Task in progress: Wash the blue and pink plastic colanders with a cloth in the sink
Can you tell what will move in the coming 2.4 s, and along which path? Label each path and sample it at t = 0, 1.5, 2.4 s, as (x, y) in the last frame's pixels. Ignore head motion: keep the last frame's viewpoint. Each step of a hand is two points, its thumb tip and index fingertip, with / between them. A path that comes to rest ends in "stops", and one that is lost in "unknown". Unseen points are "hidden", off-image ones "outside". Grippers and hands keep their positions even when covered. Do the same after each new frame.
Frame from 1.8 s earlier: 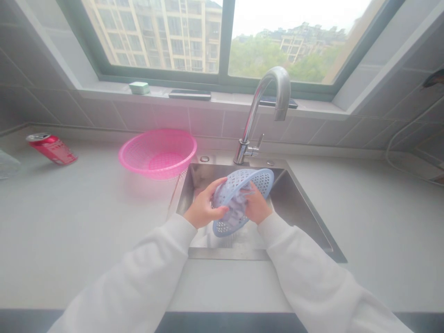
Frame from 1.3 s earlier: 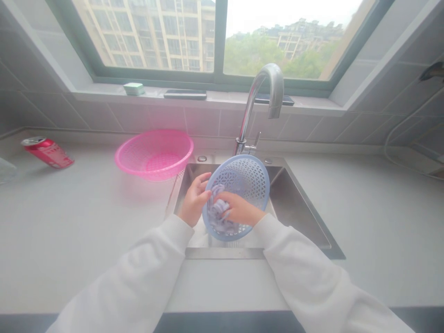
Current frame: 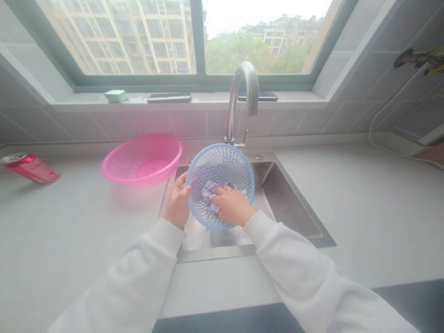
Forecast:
blue plastic colander: (221, 185) (226, 189) (226, 193)
lavender and white cloth: (214, 194) (213, 188) (234, 172)
left hand: (192, 185)/(194, 172) (201, 190)/(200, 174) (197, 192)/(202, 176)
right hand: (219, 206)/(212, 206) (208, 207)/(204, 189) (232, 183)/(230, 172)

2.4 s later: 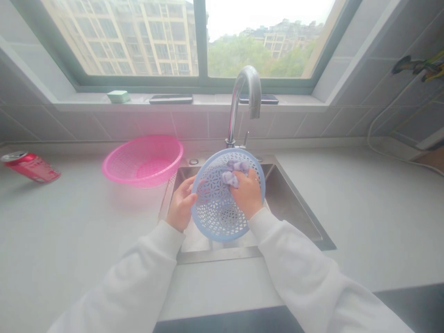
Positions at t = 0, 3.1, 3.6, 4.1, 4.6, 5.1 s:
blue plastic colander: (227, 194) (222, 190) (214, 194) (208, 197) (203, 214) (204, 216)
lavender and white cloth: (235, 174) (270, 173) (265, 174) (259, 175) (214, 189) (211, 195)
right hand: (233, 184)/(231, 174) (263, 173)/(262, 171) unknown

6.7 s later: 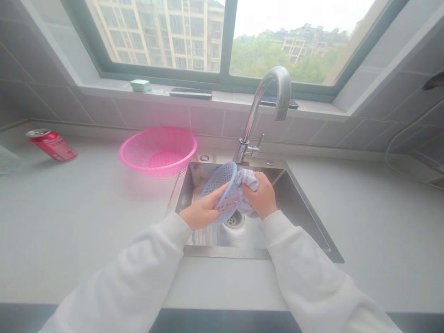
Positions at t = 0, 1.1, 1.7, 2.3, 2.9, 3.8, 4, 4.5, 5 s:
blue plastic colander: (221, 192) (211, 190) (214, 191) (215, 190) (210, 189) (216, 191) (215, 198) (213, 200) (214, 204)
lavender and white cloth: (246, 188) (229, 196) (240, 192) (247, 190) (239, 192) (249, 189) (243, 189) (231, 196) (231, 197)
left hand: (223, 217)/(235, 182) (226, 214)/(226, 177) (217, 225)/(238, 201) (225, 230)/(238, 193) (222, 220)/(239, 193) (225, 227)/(241, 198) (229, 224)/(238, 195) (225, 215)/(227, 200) (216, 220)/(236, 193)
right hand: (244, 183)/(244, 176) (224, 208)/(225, 198) (236, 196)/(236, 187) (245, 188)/(247, 182) (236, 194)/(236, 184) (248, 186)/(248, 178) (241, 191)/(241, 185) (227, 206)/(228, 195) (230, 204)/(228, 195)

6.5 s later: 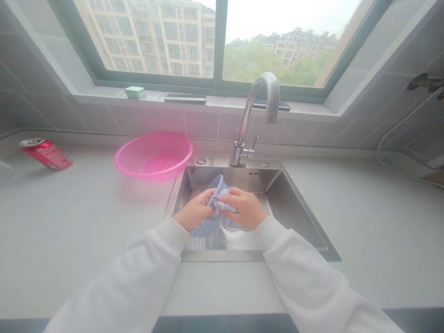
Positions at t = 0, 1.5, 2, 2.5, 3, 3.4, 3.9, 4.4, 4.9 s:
blue plastic colander: (209, 204) (208, 195) (207, 206) (209, 202) (217, 194) (213, 194) (213, 196) (217, 199) (211, 216)
lavender and white cloth: (225, 202) (228, 201) (230, 200) (226, 199) (241, 198) (228, 203) (229, 207) (243, 199) (235, 200)
left hand: (221, 214)/(226, 194) (217, 216)/(230, 191) (224, 217)/(222, 198) (217, 198)/(218, 191) (222, 214)/(230, 189) (223, 210)/(230, 188) (222, 216)/(232, 192) (222, 221)/(233, 200) (224, 212)/(223, 194)
right hand: (222, 209)/(217, 203) (225, 201)/(224, 198) (231, 192)/(230, 189) (222, 206)/(223, 202) (239, 188)/(239, 186) (224, 201)/(225, 202) (222, 208)/(225, 210) (242, 183)/(242, 185) (236, 189)/(236, 190)

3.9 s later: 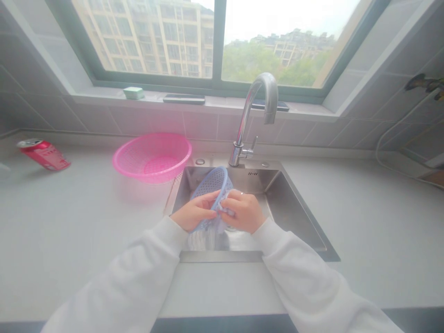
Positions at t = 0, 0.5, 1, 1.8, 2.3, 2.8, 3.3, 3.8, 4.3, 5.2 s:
blue plastic colander: (212, 196) (216, 199) (210, 217) (213, 202) (214, 202) (216, 206) (211, 211) (213, 210) (214, 209) (210, 201)
lavender and white cloth: (228, 207) (242, 199) (234, 200) (237, 202) (242, 200) (246, 199) (242, 200) (242, 200) (243, 200) (223, 212)
left hand: (221, 217)/(230, 193) (221, 222)/(232, 200) (223, 213)/(222, 194) (219, 225)/(232, 192) (218, 228)/(235, 195) (213, 224)/(224, 188) (213, 212)/(222, 186) (212, 202)/(223, 184) (213, 209)/(225, 185) (217, 213)/(225, 184)
right hand: (221, 209)/(224, 210) (241, 184)/(241, 185) (234, 190)/(235, 190) (235, 189)/(235, 189) (238, 186)/(239, 187) (246, 180)/(247, 184) (242, 182)/(243, 186) (243, 181)/(244, 185) (243, 181)/(244, 185) (219, 217)/(221, 215)

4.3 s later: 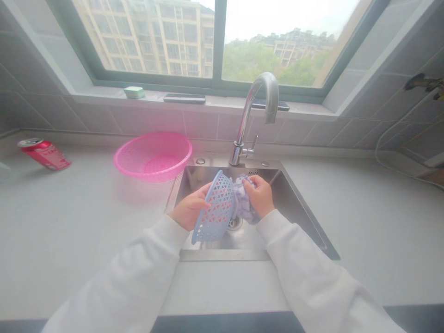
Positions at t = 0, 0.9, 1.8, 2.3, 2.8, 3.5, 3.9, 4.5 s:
blue plastic colander: (215, 208) (211, 200) (212, 199) (213, 198) (213, 198) (212, 195) (212, 195) (214, 198)
lavender and white cloth: (243, 199) (224, 212) (224, 212) (225, 212) (233, 200) (228, 207) (231, 205) (241, 202)
left hand: (214, 208)/(226, 184) (218, 212)/(226, 183) (218, 211)/(226, 183) (217, 213)/(227, 183) (218, 222)/(232, 189) (216, 220)/(231, 188) (216, 222)/(233, 190) (216, 227)/(234, 194)
right hand: (243, 181)/(244, 184) (220, 216)/(222, 215) (220, 216)/(223, 214) (221, 212)/(223, 211) (234, 194)/(234, 194) (225, 201)/(226, 202) (230, 197)/(229, 197) (238, 189)/(237, 191)

